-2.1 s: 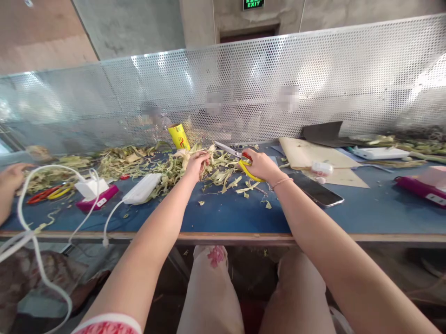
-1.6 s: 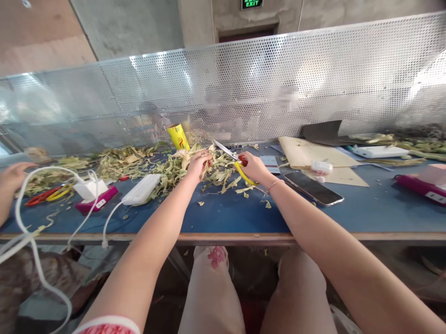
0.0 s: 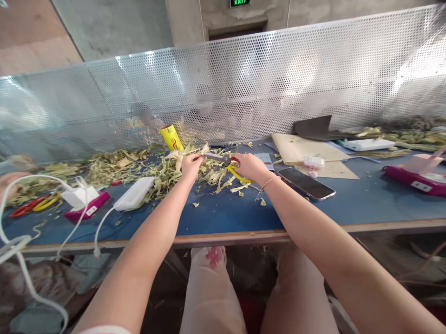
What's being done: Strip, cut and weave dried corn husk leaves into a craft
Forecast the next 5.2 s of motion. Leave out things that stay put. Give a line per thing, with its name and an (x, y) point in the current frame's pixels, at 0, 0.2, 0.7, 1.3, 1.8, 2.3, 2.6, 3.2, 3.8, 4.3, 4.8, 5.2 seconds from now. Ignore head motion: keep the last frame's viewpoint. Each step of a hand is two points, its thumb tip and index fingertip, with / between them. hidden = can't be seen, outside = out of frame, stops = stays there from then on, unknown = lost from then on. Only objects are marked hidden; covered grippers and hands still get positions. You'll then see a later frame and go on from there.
red and yellow handled scissors: (231, 164) (232, 164) (235, 159) (231, 165) (231, 167) (230, 168) (231, 168) (232, 167) (233, 166) (234, 166) (236, 166) (241, 177)
small woven corn husk piece: (201, 154) (202, 154) (202, 155) (202, 155) (203, 154) (202, 154) (204, 154) (204, 155) (204, 155) (204, 156) (201, 159) (207, 167)
right hand: (237, 168)/(231, 159) (237, 168)/(234, 163) (236, 162)/(238, 157) (236, 170)/(236, 163) (233, 171)/(235, 163) (233, 172)/(234, 164) (234, 172)/(235, 164) (239, 171)/(236, 163) (240, 169)/(237, 162) (241, 170)/(238, 166) (240, 169)/(241, 164) (233, 168)/(231, 165)

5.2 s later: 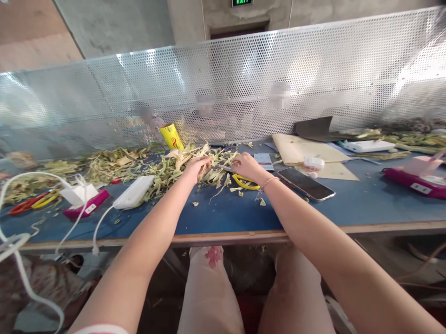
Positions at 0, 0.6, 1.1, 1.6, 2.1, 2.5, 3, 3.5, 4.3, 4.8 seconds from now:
red and yellow handled scissors: (239, 177) (239, 177) (239, 177) (239, 177) (236, 176) (242, 152) (237, 152) (240, 152) (239, 157) (239, 156)
small woven corn husk piece: (206, 166) (218, 163) (219, 162) (207, 166) (203, 158) (204, 153) (217, 157) (222, 157) stops
left hand: (210, 159)/(209, 158) (221, 158)/(219, 161) (218, 154)/(217, 159) (211, 156)/(210, 155) (209, 156)/(204, 153) (210, 155)/(206, 151) (221, 160)/(218, 156) (223, 161)/(222, 156) (226, 162)/(225, 158) (223, 160)/(221, 153)
right hand: (233, 168)/(231, 165) (223, 161)/(221, 164) (224, 157)/(224, 160) (247, 159)/(243, 150) (242, 181)/(242, 171) (235, 157)/(239, 152) (221, 158)/(230, 148) (224, 157)/(232, 149) stops

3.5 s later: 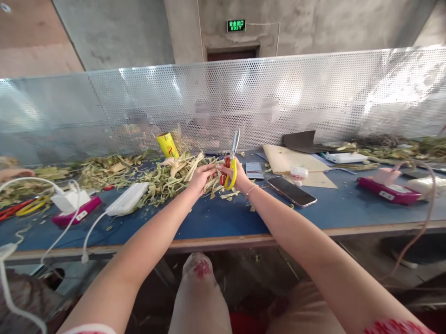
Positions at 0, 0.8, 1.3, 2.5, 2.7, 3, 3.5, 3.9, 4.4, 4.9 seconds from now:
red and yellow handled scissors: (231, 163) (230, 168) (230, 166) (220, 175) (223, 174) (220, 178) (222, 178) (227, 177) (221, 180) (221, 180)
small woven corn husk piece: (217, 167) (218, 169) (216, 167) (196, 161) (197, 161) (198, 162) (202, 165) (199, 164) (195, 165) (199, 162)
left hand: (217, 170)/(216, 166) (220, 171)/(219, 168) (217, 170)/(215, 163) (195, 161)/(190, 157) (195, 161)/(192, 157) (198, 159)/(195, 158) (208, 163)/(205, 166) (201, 162)/(198, 161) (192, 163)/(190, 162) (200, 165)/(199, 163)
right hand: (218, 167)/(226, 160) (219, 166)/(227, 160) (219, 167)/(227, 160) (212, 173)/(218, 175) (214, 176)/(218, 175) (213, 182)/(216, 177) (217, 179)/(217, 178) (222, 177)/(223, 177) (224, 181)/(223, 175) (222, 181)/(222, 174)

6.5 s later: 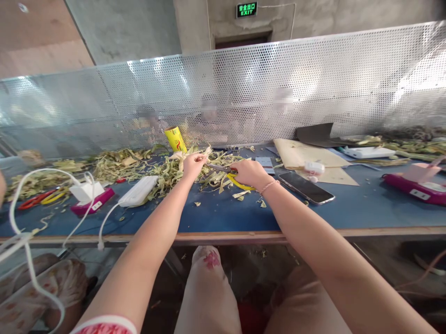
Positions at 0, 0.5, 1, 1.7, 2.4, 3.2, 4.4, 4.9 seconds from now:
red and yellow handled scissors: (230, 173) (231, 176) (244, 183) stops
small woven corn husk piece: (207, 154) (207, 155) (210, 162) (223, 167) (230, 160) (222, 162) stops
left hand: (207, 159)/(206, 158) (208, 161)/(208, 161) (213, 162)/(212, 161) (225, 165)/(223, 163) (202, 152)/(201, 151) (220, 159)/(218, 156) (223, 159)/(223, 155) (223, 157)/(222, 153)
right hand: (238, 176)/(234, 173) (239, 178)/(236, 178) (238, 166)/(237, 163) (224, 181)/(225, 181) (227, 167)/(230, 166) (222, 169)/(223, 164) (224, 169)/(222, 154) (222, 169)/(223, 155)

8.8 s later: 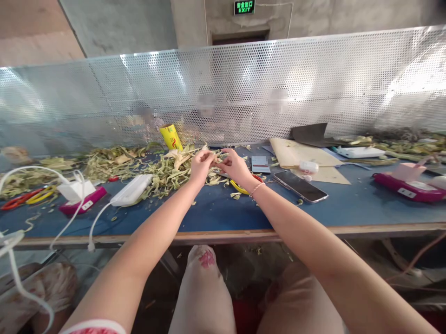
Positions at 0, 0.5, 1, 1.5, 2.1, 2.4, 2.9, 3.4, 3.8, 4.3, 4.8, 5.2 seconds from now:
small woven corn husk piece: (217, 160) (219, 160) (209, 155) (201, 155) (204, 155) (202, 155) (201, 154) (216, 159) (222, 159) stops
left hand: (216, 154)/(214, 154) (219, 154)/(217, 157) (210, 151)/(209, 153) (198, 149)/(196, 151) (207, 162)/(205, 154) (205, 160)/(202, 155) (198, 155)/(201, 154) (215, 159)/(215, 157) (220, 161)/(220, 161) (219, 163)/(218, 165) (222, 166)/(220, 166) (224, 167)/(222, 165)
right hand: (217, 165)/(219, 152) (219, 163)/(221, 159) (220, 164)/(219, 165) (236, 179)/(235, 177) (240, 187)/(236, 176) (241, 187)/(237, 175) (241, 182)/(235, 179) (218, 162)/(218, 160) (220, 158)/(222, 160) (221, 160)/(223, 160) (222, 162)/(223, 163) (222, 160)/(223, 163)

